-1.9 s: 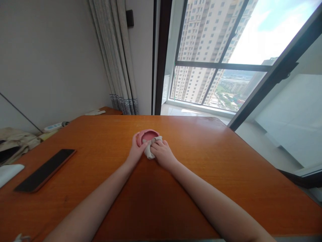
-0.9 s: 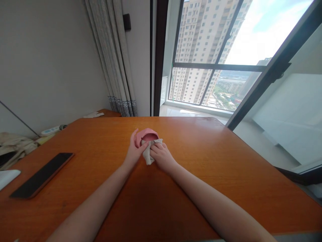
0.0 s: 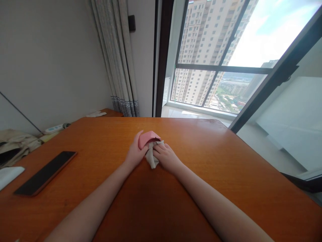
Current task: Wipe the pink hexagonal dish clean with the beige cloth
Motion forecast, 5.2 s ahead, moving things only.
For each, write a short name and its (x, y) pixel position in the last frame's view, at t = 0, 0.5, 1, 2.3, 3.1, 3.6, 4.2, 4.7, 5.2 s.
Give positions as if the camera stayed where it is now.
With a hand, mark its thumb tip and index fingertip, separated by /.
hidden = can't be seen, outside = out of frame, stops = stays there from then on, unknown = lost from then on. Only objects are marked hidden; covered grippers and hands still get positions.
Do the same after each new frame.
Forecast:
left hand: (147, 144)/(143, 132) (149, 144)/(141, 132) (149, 146)/(144, 133) (148, 140)/(153, 139) (143, 138)/(155, 138) (144, 138)/(152, 138) (144, 139)/(148, 135) stops
right hand: (154, 155)/(153, 154) (155, 154)/(154, 154) (155, 154)/(154, 154) (153, 155)/(148, 147) (159, 152)/(155, 148) (155, 153)/(151, 150) (156, 153)/(151, 150) (153, 157)/(149, 155) (154, 156)/(152, 157)

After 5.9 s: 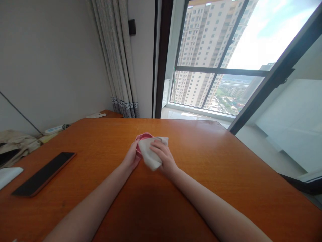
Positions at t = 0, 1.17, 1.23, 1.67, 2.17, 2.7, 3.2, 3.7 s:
beige cloth: (152, 152) (169, 140) stops
right hand: (155, 155)/(150, 148) (163, 143)/(161, 141) stops

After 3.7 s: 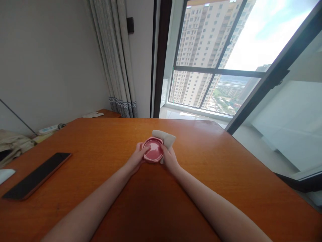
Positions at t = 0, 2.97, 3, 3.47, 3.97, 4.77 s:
pink hexagonal dish: (153, 150) (198, 138) (200, 138) (204, 140) stops
beige cloth: (167, 140) (158, 148) (158, 148) (158, 154) stops
left hand: (149, 145)/(148, 143) (154, 160)/(156, 154) (153, 160)/(155, 155) (158, 166)/(155, 163) (155, 155)/(154, 156) (155, 158)/(151, 162)
right hand: (162, 143)/(159, 139) (208, 135)/(205, 132) (209, 135)/(206, 133) (213, 137)/(211, 137) (216, 138)/(216, 135) (170, 143)/(168, 139)

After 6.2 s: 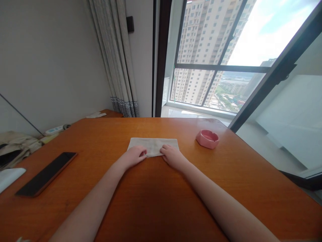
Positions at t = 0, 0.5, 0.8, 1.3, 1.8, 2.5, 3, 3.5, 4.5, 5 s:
pink hexagonal dish: (207, 139) (207, 139) (207, 139) (207, 139) (207, 139) (207, 139) (207, 139) (207, 139) (207, 139) (190, 134)
beige cloth: (153, 147) (152, 150) (151, 150) (148, 147) (148, 150) (151, 151) (176, 163) (220, 167) (229, 167) (229, 167)
left hand: (146, 157)/(146, 157) (148, 151)/(148, 152) (142, 148)/(140, 141) (126, 144)/(127, 143) (157, 157)/(160, 158) (153, 153)/(152, 144) (155, 154)/(157, 148) (157, 156)/(159, 151) (160, 162)/(164, 158) (158, 157)/(162, 152)
right hand: (162, 156)/(161, 156) (162, 145)/(162, 146) (160, 150)/(164, 141) (166, 149)/(164, 145) (163, 146)/(160, 149) (148, 159)/(149, 155) (186, 168)/(177, 157) (219, 160)/(210, 154) (182, 140)/(184, 126) (188, 139)/(190, 141)

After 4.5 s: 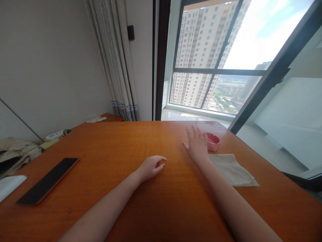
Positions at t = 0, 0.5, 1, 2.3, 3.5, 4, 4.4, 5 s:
pink hexagonal dish: (210, 141) (192, 137) (146, 147) (115, 142) (115, 143) (115, 143) (115, 143) (134, 139)
beige cloth: (231, 170) (231, 170) (231, 170) (224, 169) (97, 174) (93, 176) stops
left hand: (164, 166)/(167, 162) (161, 161)/(165, 156) (146, 158)/(142, 155) (119, 150)/(116, 146) (88, 182)/(101, 170) (167, 161)/(172, 157) (159, 152)/(162, 149) (141, 144)/(140, 143)
right hand: (184, 143)/(186, 129) (190, 142)/(192, 144) (165, 158)/(163, 146) (215, 155)/(215, 154) (172, 157)/(166, 154) (167, 158)/(161, 150) (168, 154)/(164, 147) (171, 149)/(169, 144)

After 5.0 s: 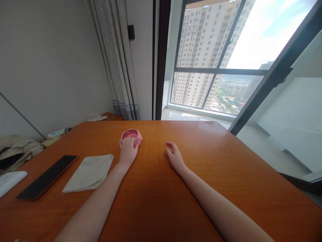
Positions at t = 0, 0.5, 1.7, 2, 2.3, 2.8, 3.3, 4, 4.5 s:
pink hexagonal dish: (131, 138) (157, 146) (158, 148) (158, 148) (156, 146) (154, 144) (157, 141) (155, 143) (154, 143)
beige cloth: (90, 173) (90, 173) (92, 173) (120, 167) (163, 152) (161, 148) (163, 149) (161, 150) (161, 150)
left hand: (138, 144)/(137, 142) (163, 155)/(162, 152) (85, 171)/(77, 173) (121, 163)/(113, 162) (153, 142)/(152, 138) (152, 146)/(151, 140) (156, 147)/(152, 142) (155, 147)/(149, 136) (154, 148)/(151, 139)
right hand: (167, 148)/(166, 144) (165, 147)/(165, 142) (169, 145)/(169, 140) (162, 155)/(165, 138) (166, 149)/(164, 143) (159, 159)/(156, 151) (159, 154)/(158, 155) stops

